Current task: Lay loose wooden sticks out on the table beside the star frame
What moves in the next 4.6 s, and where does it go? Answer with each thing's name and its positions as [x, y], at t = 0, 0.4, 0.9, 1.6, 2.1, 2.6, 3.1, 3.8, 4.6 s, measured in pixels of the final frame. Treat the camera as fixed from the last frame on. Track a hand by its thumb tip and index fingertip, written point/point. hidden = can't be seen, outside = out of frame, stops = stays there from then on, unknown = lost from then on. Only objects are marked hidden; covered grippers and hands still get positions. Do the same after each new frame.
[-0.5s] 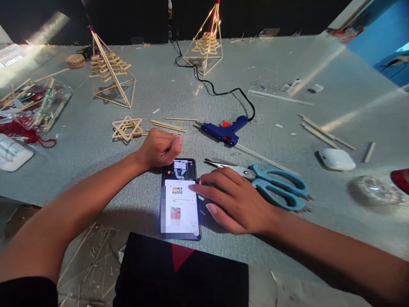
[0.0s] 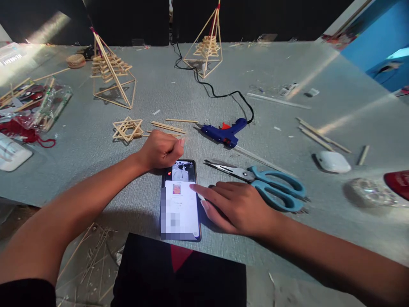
left hand: [182, 144]/[167, 156] [185, 147]/[168, 157] [191, 155]/[173, 157] [192, 154]/[174, 158] [192, 154]/[173, 158] [191, 154]/[173, 158] [191, 154]/[172, 158] [192, 153]/[173, 158] [194, 160]/[173, 159]
right hand: [205, 204]/[193, 189] [205, 208]/[191, 190] [203, 208]/[189, 190] [202, 234]/[179, 216] [205, 198]/[192, 180] [206, 202]/[189, 187] [209, 221]/[185, 212] [208, 195]/[194, 176] [208, 194]/[195, 170]

